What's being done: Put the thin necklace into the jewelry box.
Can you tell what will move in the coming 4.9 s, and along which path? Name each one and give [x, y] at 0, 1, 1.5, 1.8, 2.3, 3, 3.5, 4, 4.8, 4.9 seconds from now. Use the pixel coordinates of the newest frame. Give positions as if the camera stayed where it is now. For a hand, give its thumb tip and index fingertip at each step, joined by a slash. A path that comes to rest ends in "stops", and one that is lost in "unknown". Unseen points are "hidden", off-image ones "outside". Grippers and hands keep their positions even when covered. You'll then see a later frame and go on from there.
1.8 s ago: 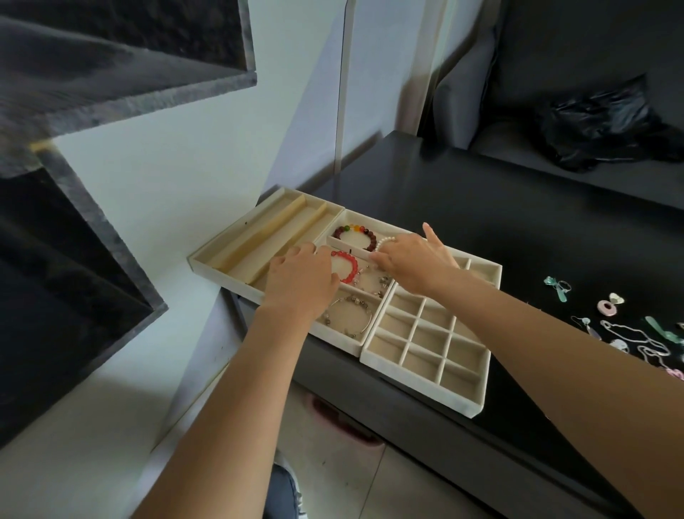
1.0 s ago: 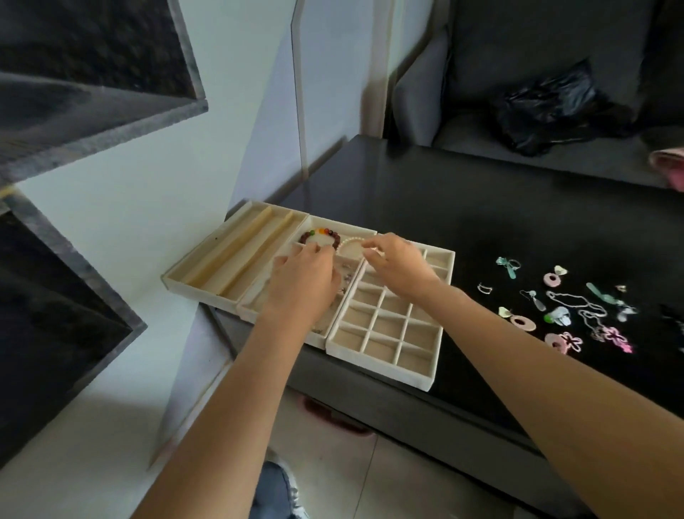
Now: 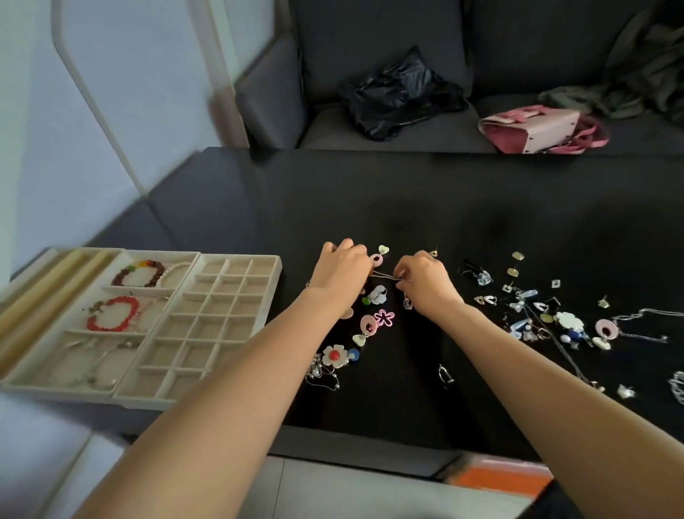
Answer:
thin chain necklace: [385, 276] [328, 268] [37, 281] outside outside [33, 326] [48, 320] [49, 319] [59, 311] [59, 311]
left hand: [358, 273]/[369, 259] [273, 216]/[278, 219] outside outside outside outside outside outside outside outside
right hand: [400, 280]/[396, 270] [370, 245]/[351, 252] [173, 283]/[173, 307] [9, 308]/[4, 316] [11, 277]/[17, 279] [59, 281]/[58, 283] [92, 266]/[93, 268] [107, 264]/[88, 275] [100, 268]/[95, 275] [101, 268]/[95, 279]

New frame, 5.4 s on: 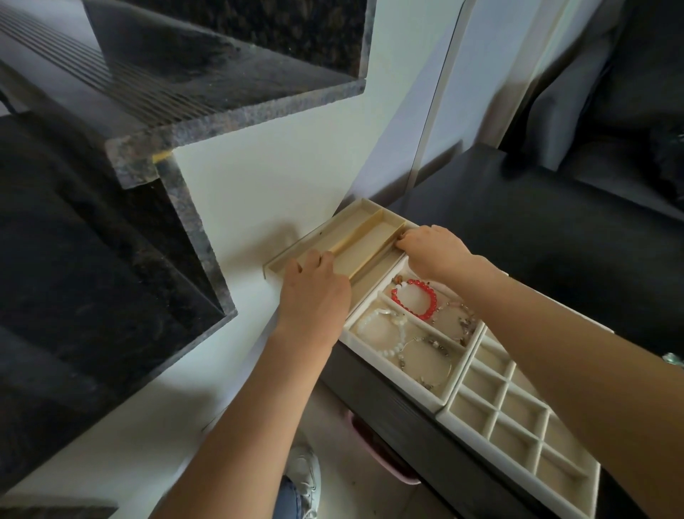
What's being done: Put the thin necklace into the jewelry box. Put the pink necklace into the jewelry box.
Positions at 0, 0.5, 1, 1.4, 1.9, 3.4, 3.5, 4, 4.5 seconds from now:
thin chain necklace: [375, 268] [367, 274] [359, 281] [359, 280] [381, 268] hidden hidden hidden hidden
left hand: [333, 283]/[344, 280] [315, 291]/[349, 279] [307, 291]/[345, 276] [309, 297]/[344, 286] [334, 291]/[361, 270] [669, 505]/[651, 496] outside/[664, 487] outside [672, 405]/outside
right hand: [413, 247]/[396, 247] [407, 261]/[380, 250] [395, 270]/[374, 272] [393, 272]/[374, 272] [405, 281]/[384, 262] outside outside outside outside

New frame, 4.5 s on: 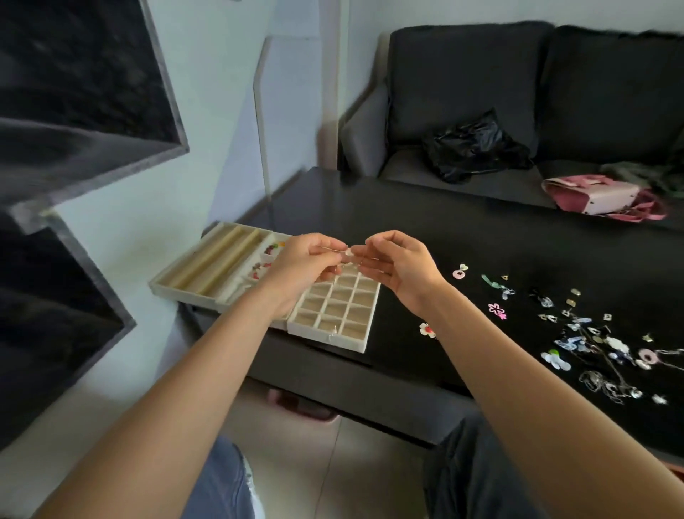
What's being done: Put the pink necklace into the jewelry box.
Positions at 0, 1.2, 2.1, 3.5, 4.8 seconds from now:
necklace with pale pink charms: [344, 280] [213, 317] [184, 276] [226, 271] [235, 285]
left hand: [338, 257]/[348, 249] [201, 253]/[221, 236] [197, 220]/[203, 225] [232, 236]/[240, 237] [233, 252]/[252, 251]
right hand: [373, 239]/[367, 242] [219, 241]/[230, 237] [229, 203]/[221, 203] [241, 213]/[238, 216] [263, 234]/[260, 235]

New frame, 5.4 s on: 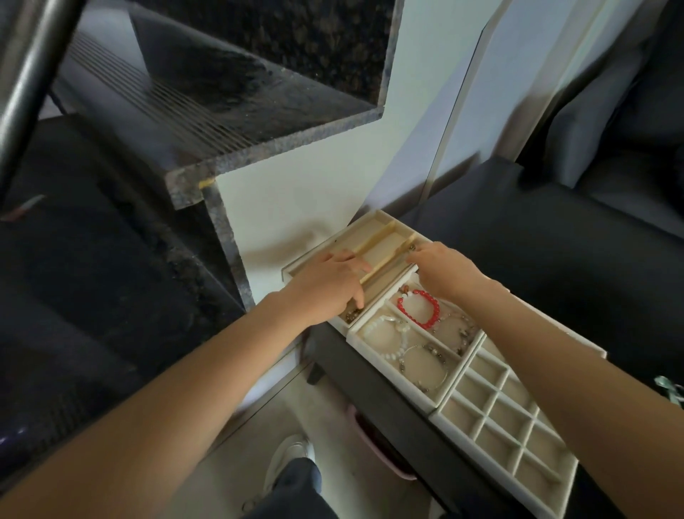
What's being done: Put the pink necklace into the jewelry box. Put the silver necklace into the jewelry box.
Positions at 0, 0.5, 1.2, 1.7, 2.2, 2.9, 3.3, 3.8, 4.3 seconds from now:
left hand: [345, 290]/[370, 300] [350, 277]/[384, 277] [353, 270]/[383, 268] [359, 301]/[374, 289] [397, 278]/[406, 261] outside outside outside outside
right hand: [429, 264]/[411, 264] [434, 258]/[418, 239] [425, 262]/[394, 251] [403, 285]/[381, 275] [459, 301]/[437, 282] outside outside outside outside

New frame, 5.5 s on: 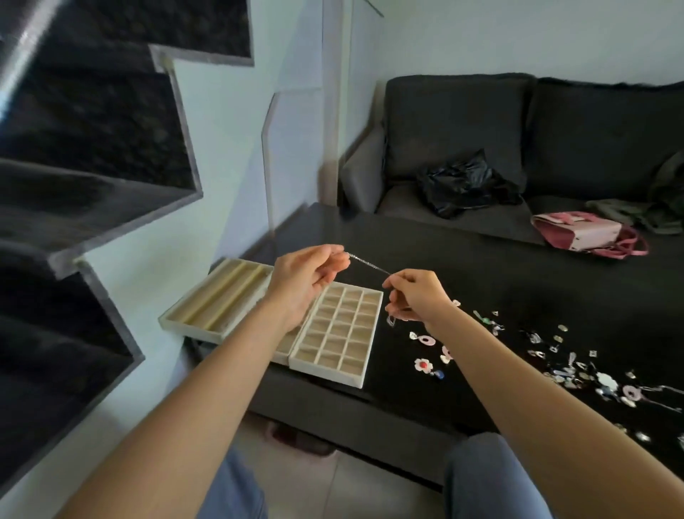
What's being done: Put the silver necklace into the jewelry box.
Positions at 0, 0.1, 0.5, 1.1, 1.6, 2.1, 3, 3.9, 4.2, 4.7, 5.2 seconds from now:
silver chain necklace: [370, 264] [351, 262] [263, 269] [209, 279] [190, 294] [183, 302] [173, 304] [183, 294] [176, 298] [183, 297] [182, 302]
left hand: [330, 249]/[342, 247] [309, 249]/[323, 247] [217, 254]/[223, 255] [173, 274]/[177, 273] [169, 282]/[174, 279] [155, 282]/[161, 278] [153, 278]/[158, 275] stops
right hand: [395, 280]/[385, 289] [379, 278]/[368, 287] [292, 280]/[288, 287] [241, 269]/[236, 280] [200, 281]/[197, 292] [185, 288]/[186, 296] [178, 289]/[177, 298] [193, 285]/[191, 294] [183, 301]/[184, 311] [195, 291]/[196, 300] [192, 286]/[193, 297]

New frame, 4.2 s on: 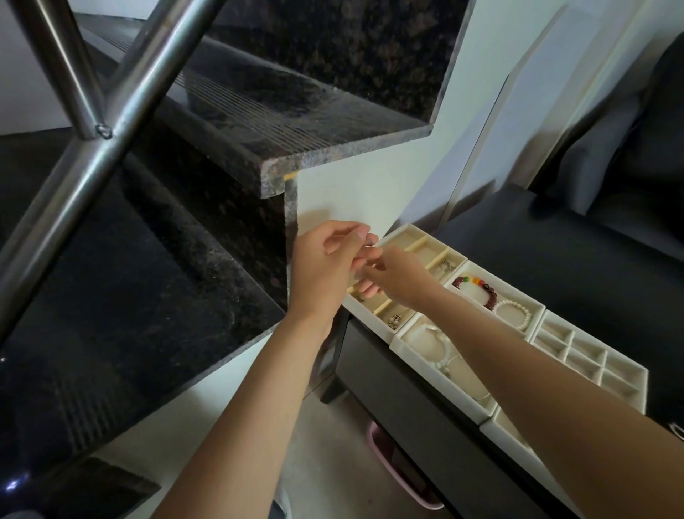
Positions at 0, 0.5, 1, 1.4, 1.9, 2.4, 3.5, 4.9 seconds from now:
silver chain necklace: [366, 264] [371, 266] [369, 272] [368, 266] [365, 274] [377, 277] [397, 280] [388, 280]
left hand: [361, 231]/[368, 228] [365, 231]/[372, 226] [364, 230]/[371, 224] [363, 230]/[370, 225] [373, 237]/[384, 232] [365, 245]/[374, 239] [354, 285]/[364, 281] [349, 285]/[364, 281]
right hand: [362, 268]/[359, 281] [379, 259]/[373, 270] [378, 252]/[373, 265] [365, 261]/[362, 273] [380, 249]/[361, 247] [398, 244]/[394, 246] [442, 257]/[422, 256] [421, 272]/[410, 276]

